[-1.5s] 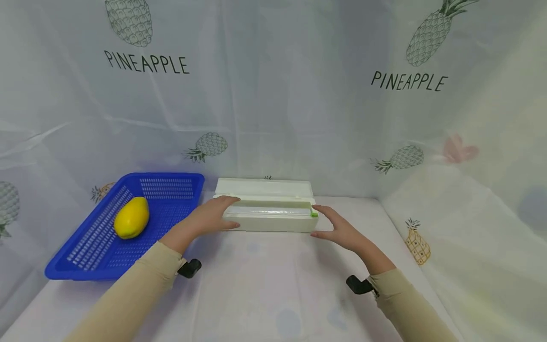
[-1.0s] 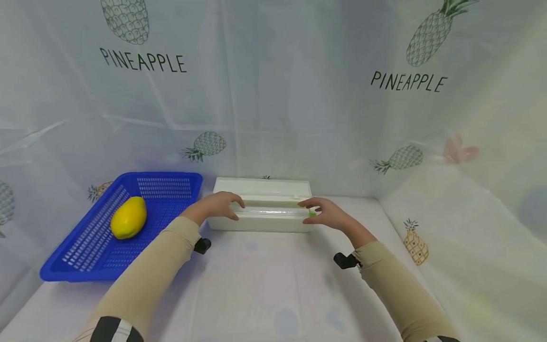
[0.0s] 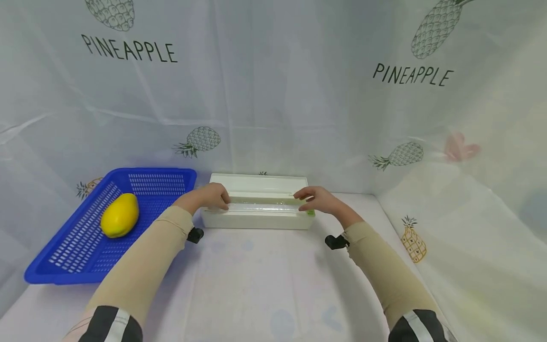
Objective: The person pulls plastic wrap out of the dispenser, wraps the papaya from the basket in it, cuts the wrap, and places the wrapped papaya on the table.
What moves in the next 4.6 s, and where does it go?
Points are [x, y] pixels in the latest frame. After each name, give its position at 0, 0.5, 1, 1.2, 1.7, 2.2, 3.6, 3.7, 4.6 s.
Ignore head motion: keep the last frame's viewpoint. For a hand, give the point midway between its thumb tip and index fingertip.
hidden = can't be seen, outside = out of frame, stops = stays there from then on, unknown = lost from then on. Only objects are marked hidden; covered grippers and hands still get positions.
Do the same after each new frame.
clear plastic wrap sheet: [262, 207] [259, 207] [260, 204] [260, 203] [261, 201] [262, 197] [263, 187] [263, 186] [264, 177]
left hand: [228, 208] [225, 207] [223, 203] [223, 201] [223, 195] [220, 189] [212, 169] [212, 167] [211, 156]
right hand: [298, 205] [294, 208] [299, 203] [301, 200] [304, 197] [307, 193] [310, 177] [310, 175] [314, 160]

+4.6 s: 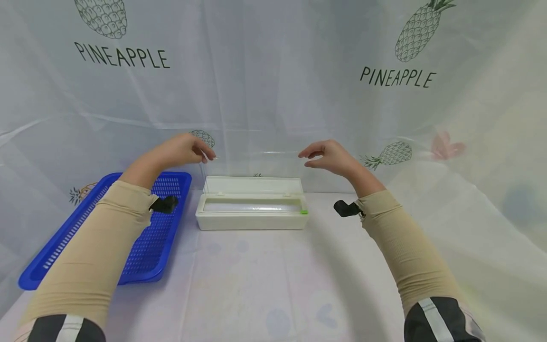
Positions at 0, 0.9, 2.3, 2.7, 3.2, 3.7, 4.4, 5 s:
clear plastic wrap sheet: [256, 178] [255, 169] [257, 177] [258, 192] [255, 213] [254, 238] [253, 261] [252, 271]
left hand: [204, 158] [201, 140] [204, 167] [200, 197] [195, 227] [196, 272] [195, 305] [192, 331]
right hand: [305, 161] [307, 144] [320, 162] [325, 187] [325, 224] [323, 260] [314, 301] [311, 327]

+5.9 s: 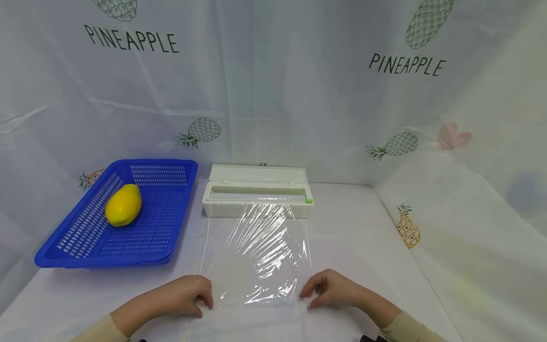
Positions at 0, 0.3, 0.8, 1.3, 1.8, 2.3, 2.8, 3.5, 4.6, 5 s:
yellow papaya: [124, 205] [124, 205] [124, 205] [124, 205] [124, 205] [123, 203] [125, 203] [137, 190] [232, 199] [242, 205]
left hand: [203, 320] [200, 321] [201, 281] [176, 208] [151, 188] [132, 201] [135, 207] [145, 195] [236, 208] [246, 207]
right hand: [308, 308] [316, 311] [317, 302] [297, 267] [271, 251] [262, 260] [262, 262] [261, 236] [250, 224] [249, 228]

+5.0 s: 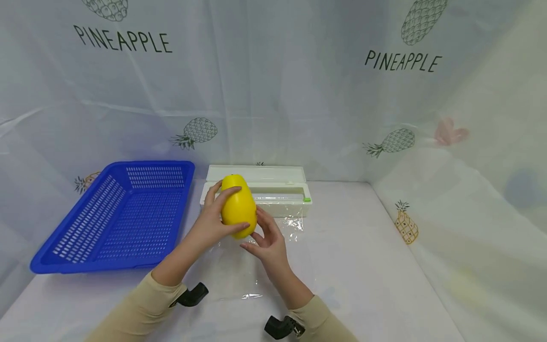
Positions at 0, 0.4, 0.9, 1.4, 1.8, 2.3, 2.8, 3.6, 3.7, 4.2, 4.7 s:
yellow papaya: [238, 206] [243, 208] [248, 223] [254, 229] [256, 236] stops
left hand: [243, 207] [245, 206] [240, 212] [238, 226] [241, 236] [241, 237] [240, 239] [236, 242] [232, 244] [225, 281] [210, 308]
right hand: [247, 228] [254, 223] [265, 231] [278, 230] [275, 234] [274, 234] [275, 234] [283, 234] [288, 235] [300, 269] [313, 294]

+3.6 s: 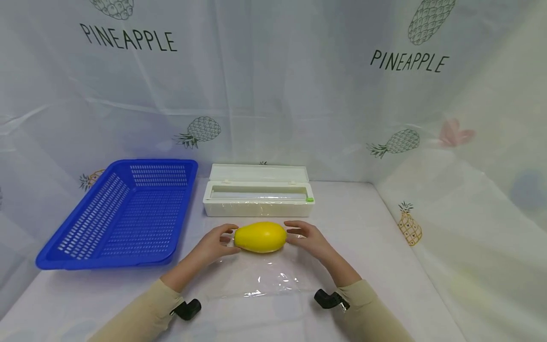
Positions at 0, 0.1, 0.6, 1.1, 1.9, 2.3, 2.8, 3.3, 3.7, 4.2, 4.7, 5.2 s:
clear plastic wrap sheet: [258, 259] [258, 259] [258, 259] [258, 259] [259, 261] [259, 262] [261, 263] [260, 264] [260, 264] [260, 261] [262, 251] [261, 239]
left hand: [239, 242] [235, 244] [228, 280] [213, 306] [209, 309] [205, 308] [202, 306] [204, 303] [206, 300] [207, 284] [210, 257] [210, 245]
right hand: [285, 234] [291, 235] [302, 269] [315, 295] [317, 299] [318, 299] [318, 300] [318, 300] [318, 297] [321, 286] [319, 256] [321, 237]

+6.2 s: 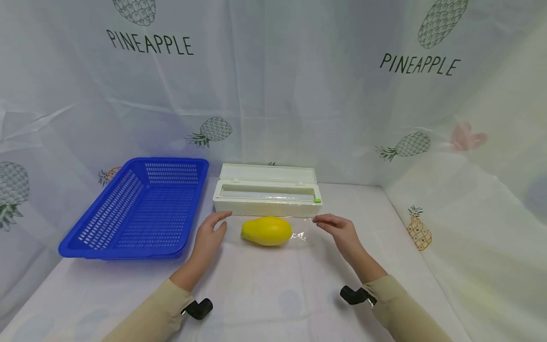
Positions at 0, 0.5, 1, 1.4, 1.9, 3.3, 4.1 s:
left hand: [227, 219] [231, 213] [233, 213] [233, 214] [236, 219] [267, 224] [271, 226]
right hand: [319, 223] [315, 217] [311, 217] [306, 223] [306, 234] [280, 220] [272, 217]

